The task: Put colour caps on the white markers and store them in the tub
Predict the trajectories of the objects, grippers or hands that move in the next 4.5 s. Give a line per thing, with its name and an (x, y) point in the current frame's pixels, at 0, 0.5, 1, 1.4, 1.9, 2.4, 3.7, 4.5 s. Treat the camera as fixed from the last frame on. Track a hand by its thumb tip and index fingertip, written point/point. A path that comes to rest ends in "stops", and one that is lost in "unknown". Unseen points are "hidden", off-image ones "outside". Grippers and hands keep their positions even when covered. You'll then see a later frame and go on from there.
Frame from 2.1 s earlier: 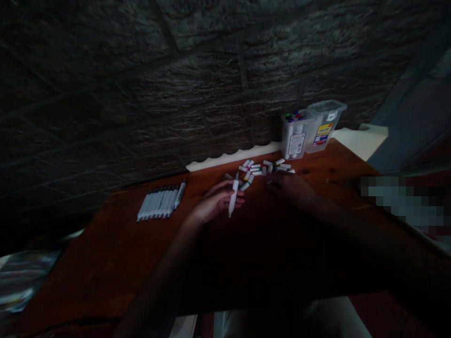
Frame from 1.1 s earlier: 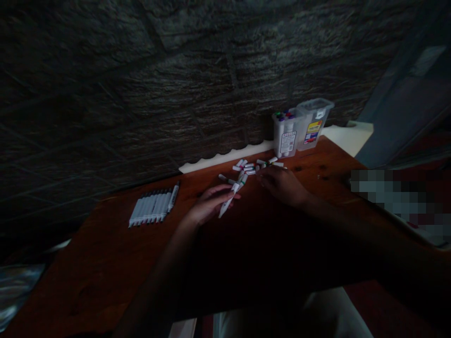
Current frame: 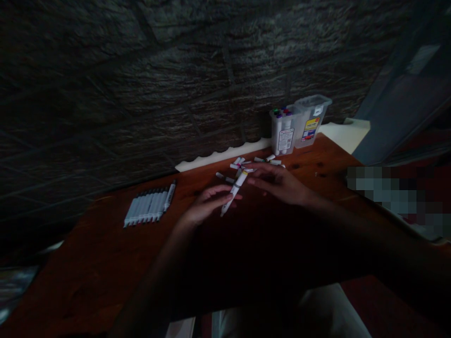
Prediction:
white marker: (231, 197) (213, 185) (219, 182) (221, 178) (220, 178) (218, 178) (223, 179) (228, 181)
yellow-tipped marker cap: (242, 178) (195, 170) (204, 167) (200, 167) (197, 170) (194, 172) (201, 169) (212, 173)
yellow-tipped marker cap: hidden hidden (268, 171) (251, 186) (252, 183) (252, 184) (246, 188) (245, 190)
left hand: (233, 197)/(236, 191) (217, 186)/(212, 179) (223, 183)/(216, 176) (221, 181)/(216, 176) (221, 182)/(215, 176) (218, 181)/(213, 176) (219, 179)/(218, 175) (229, 186)/(227, 179)
right hand: (252, 182)/(244, 169) (277, 172)/(273, 165) (269, 174)/(265, 172) (255, 192)/(249, 189) (252, 190)/(252, 184) (254, 187)/(250, 180) (250, 194)/(246, 189) (250, 197)/(244, 190)

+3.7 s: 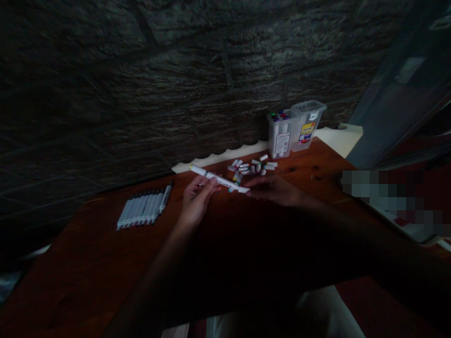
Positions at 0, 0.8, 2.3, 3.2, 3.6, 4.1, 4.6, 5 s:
white marker: (220, 180) (225, 182) (252, 172) (269, 175) (273, 183) (271, 178) (279, 169) (282, 165)
yellow-tipped marker cap: (198, 170) (209, 175) (251, 157) (272, 160) (262, 159) (269, 158) (278, 148) (282, 143)
yellow-tipped marker cap: (243, 190) (243, 192) (253, 188) (267, 189) (289, 212) (330, 250) (330, 250) (281, 218)
left hand: (216, 181)/(215, 177) (226, 188)/(225, 181) (215, 179)/(219, 179) (216, 179)/(220, 181) (216, 179)/(220, 181) (233, 189)/(237, 193) (291, 238)/(293, 232) (325, 255)/(335, 253)
right hand: (248, 196)/(243, 191) (247, 198)/(242, 192) (253, 187)/(253, 185) (281, 149)/(264, 177) (262, 162)/(268, 184) (262, 163)/(266, 183) (275, 149)/(271, 170) (279, 145)/(275, 167)

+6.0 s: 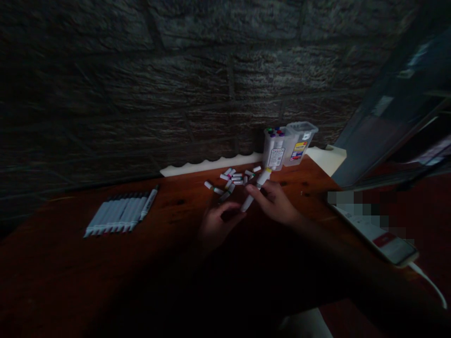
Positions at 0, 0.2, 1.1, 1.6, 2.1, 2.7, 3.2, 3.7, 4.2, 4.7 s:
white marker: (255, 190) (250, 193) (251, 194) (251, 191) (270, 187) (263, 183) (259, 188) (256, 192) (252, 191) (246, 191)
yellow-tipped marker cap: (264, 177) (255, 181) (262, 182) (260, 177) (280, 177) (268, 171) (269, 175) (271, 180) (266, 176) (257, 177)
yellow-tipped marker cap: (246, 205) (245, 207) (238, 209) (242, 207) (256, 200) (251, 202) (245, 203) (240, 204) (237, 206) (233, 206)
left hand: (244, 214)/(243, 208) (245, 215)/(243, 210) (239, 215)/(241, 209) (236, 212)/(238, 204) (228, 203)/(232, 202) (227, 201)/(231, 201) (232, 206)/(235, 204) (238, 209)/(239, 206) (237, 212)/(237, 208) (239, 214)/(236, 211)
right hand: (248, 188)/(248, 196) (241, 199)/(240, 200) (242, 201)/(242, 200) (244, 198)/(243, 197) (257, 180)/(261, 191) (249, 175)/(261, 186) unknown

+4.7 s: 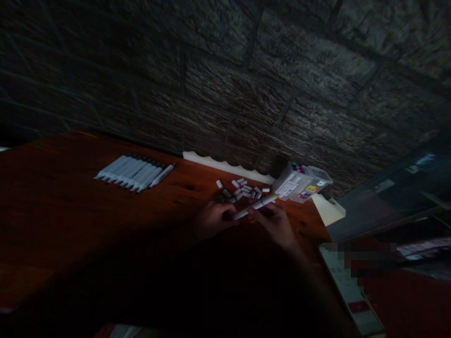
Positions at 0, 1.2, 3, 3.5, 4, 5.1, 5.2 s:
white marker: (255, 206) (265, 209) (274, 212) (273, 213) hidden (270, 194) (269, 193)
yellow-tipped marker cap: (270, 198) (273, 196) (284, 202) (285, 201) hidden (273, 175) (271, 174)
yellow-tipped marker cap: (240, 214) (255, 224) (263, 224) (260, 226) hidden (269, 214) (268, 213)
left hand: (239, 223)/(236, 219) (237, 219)/(235, 218) (235, 214)/(233, 216) (235, 214)/(235, 216) (231, 204)/(232, 207) stops
right hand: (251, 212)/(250, 206) (259, 205)/(258, 205) (287, 196)/(273, 216) (268, 197)/(268, 211) unknown

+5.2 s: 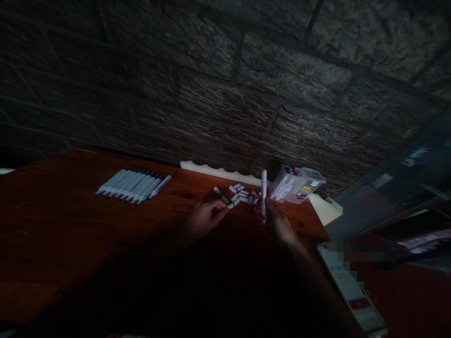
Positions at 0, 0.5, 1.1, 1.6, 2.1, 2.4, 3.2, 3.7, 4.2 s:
white marker: (264, 196) (266, 198) (270, 202) (273, 203) (266, 197) (266, 199) (269, 203) (249, 209) (241, 225)
yellow-tipped marker cap: (264, 177) (267, 180) (269, 183) (272, 184) (267, 177) (264, 180) (267, 185) (236, 200) hidden
left hand: (227, 209)/(229, 212) (227, 209)/(229, 212) (228, 210)/(229, 213) (229, 211)/(230, 213) (228, 210)/(230, 213) (229, 210)/(230, 213) (230, 212)/(230, 215) (229, 208)/(231, 197) (233, 215)/(233, 224)
right hand: (266, 198)/(258, 204) (270, 197)/(259, 199) (271, 197)/(264, 206) (272, 196)/(269, 211) (265, 200)/(261, 202) (264, 201)/(259, 202) (270, 197)/(264, 209) (249, 214)/(242, 207) (251, 212)/(244, 220)

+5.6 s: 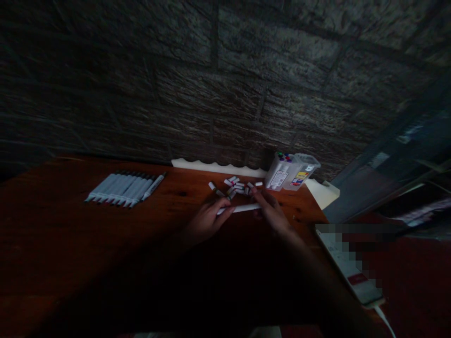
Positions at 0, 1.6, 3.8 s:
white marker: (241, 208) hidden (268, 203)
yellow-tipped marker cap: (223, 211) hidden (273, 188)
yellow-tipped marker cap: (259, 206) hidden (263, 218)

